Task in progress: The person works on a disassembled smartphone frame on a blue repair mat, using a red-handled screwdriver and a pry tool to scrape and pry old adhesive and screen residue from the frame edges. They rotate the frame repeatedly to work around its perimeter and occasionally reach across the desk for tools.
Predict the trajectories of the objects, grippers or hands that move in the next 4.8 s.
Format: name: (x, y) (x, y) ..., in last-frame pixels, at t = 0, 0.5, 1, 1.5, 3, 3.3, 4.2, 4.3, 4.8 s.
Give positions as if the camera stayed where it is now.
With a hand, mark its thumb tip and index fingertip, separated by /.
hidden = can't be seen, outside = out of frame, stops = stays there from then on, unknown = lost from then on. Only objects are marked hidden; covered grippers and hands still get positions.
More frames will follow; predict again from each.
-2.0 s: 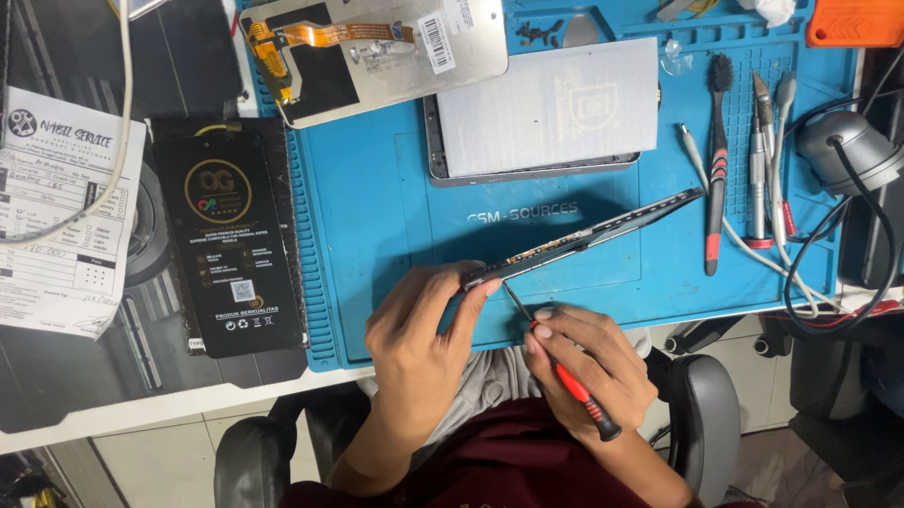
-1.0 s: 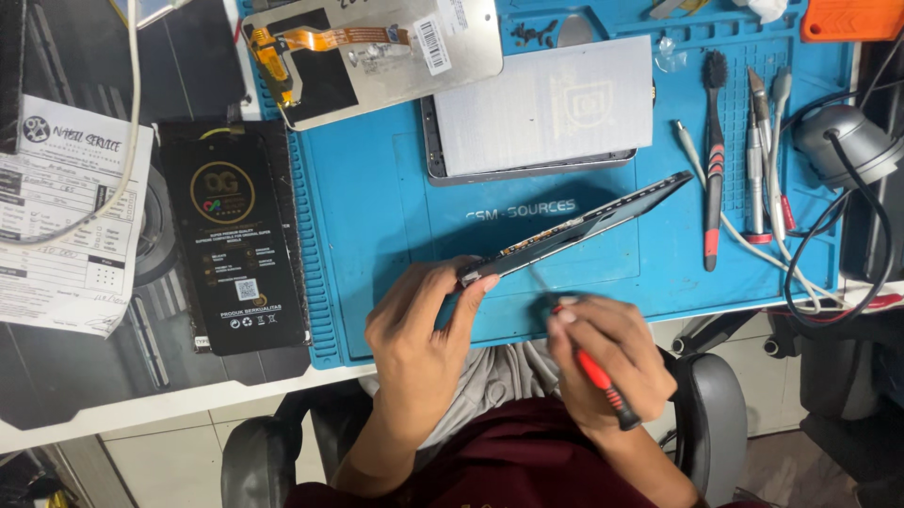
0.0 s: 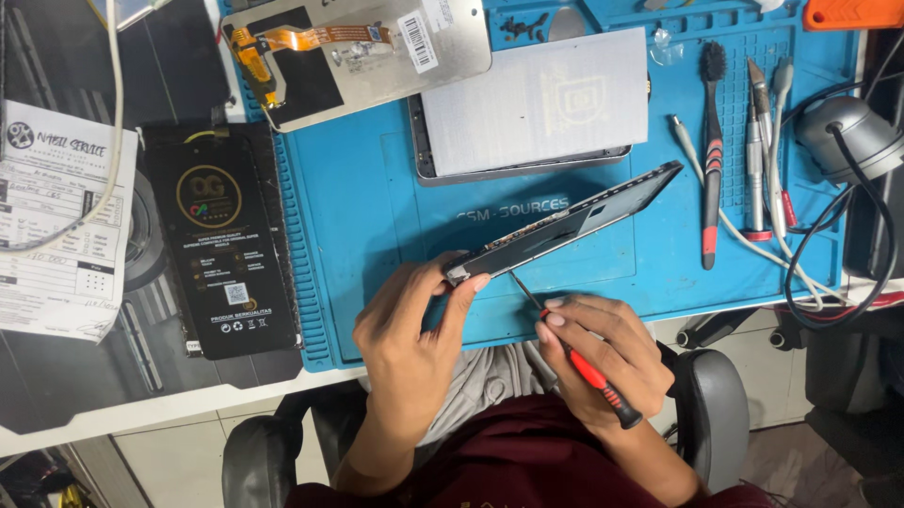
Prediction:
black smartphone frame: (566, 226) (566, 226) (568, 226) (567, 227) (511, 162) (547, 186) (554, 224) stops
red and black screwdriver: (581, 364) (579, 364) (605, 349) (589, 353) hidden (632, 276) (621, 339) (632, 332) (632, 335)
left hand: (480, 274)/(456, 257) (479, 274)/(456, 260) (481, 273)/(457, 260) (480, 274)/(456, 259) (490, 190)/(460, 154) (487, 232)/(460, 215) (474, 273)/(447, 265) stops
right hand: (539, 315)/(557, 313) (541, 315)/(558, 315) (555, 306)/(572, 304) (549, 308)/(568, 307) unknown

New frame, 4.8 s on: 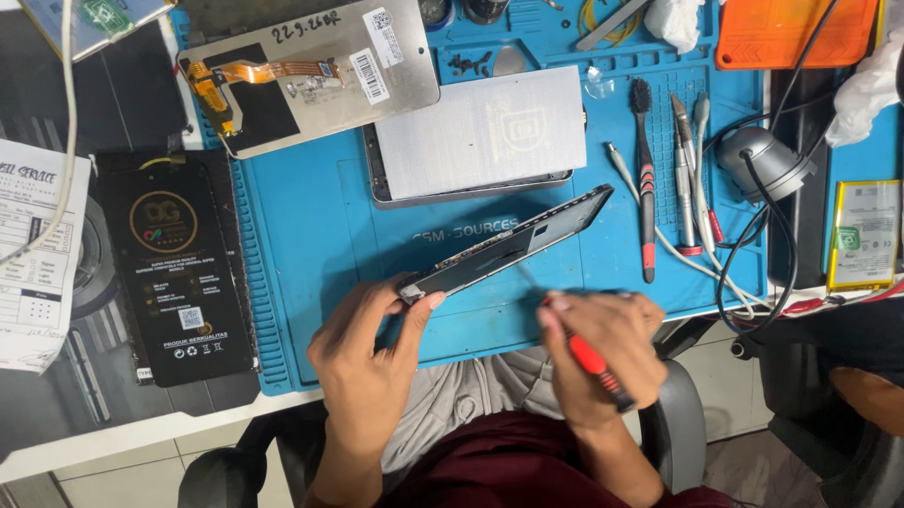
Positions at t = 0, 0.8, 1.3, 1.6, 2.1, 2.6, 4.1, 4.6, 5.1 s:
black smartphone frame: (508, 246) (506, 248) (504, 250) (502, 249) (499, 248) (499, 248) (517, 223) (513, 227) (522, 230)
red and black screwdriver: (582, 349) (612, 335) (631, 331) (632, 330) (617, 333) (620, 334) hidden hidden hidden
left hand: (434, 293)/(407, 289) (433, 297)/(407, 291) (432, 298)/(403, 299) (430, 298)/(404, 297) (431, 298)/(399, 301) (430, 298)/(398, 302) (453, 261)/(424, 247) (462, 258)/(436, 240) (456, 266)/(430, 253)
right hand: (545, 304)/(564, 302) (571, 290)/(588, 289) (592, 282)/(612, 280) (593, 281)/(610, 281) (581, 287)/(599, 286) (575, 288)/(596, 287) unknown

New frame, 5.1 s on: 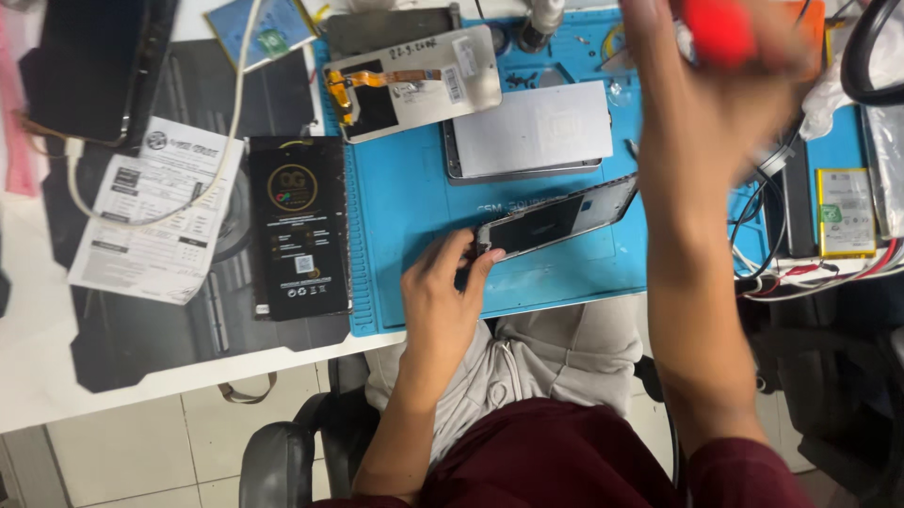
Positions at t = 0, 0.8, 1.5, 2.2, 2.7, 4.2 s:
black smartphone frame: (557, 219) (540, 242) (544, 248) (545, 249) (545, 249) (553, 245)
red and black screwdriver: hidden (647, 321) (652, 321) (653, 322) (633, 329) (585, 350)
left hand: (501, 250)/(478, 240) (478, 276)/(450, 276) (480, 280)/(453, 284) (480, 281)/(458, 282) (480, 281)/(458, 282) (484, 278)/(466, 272)

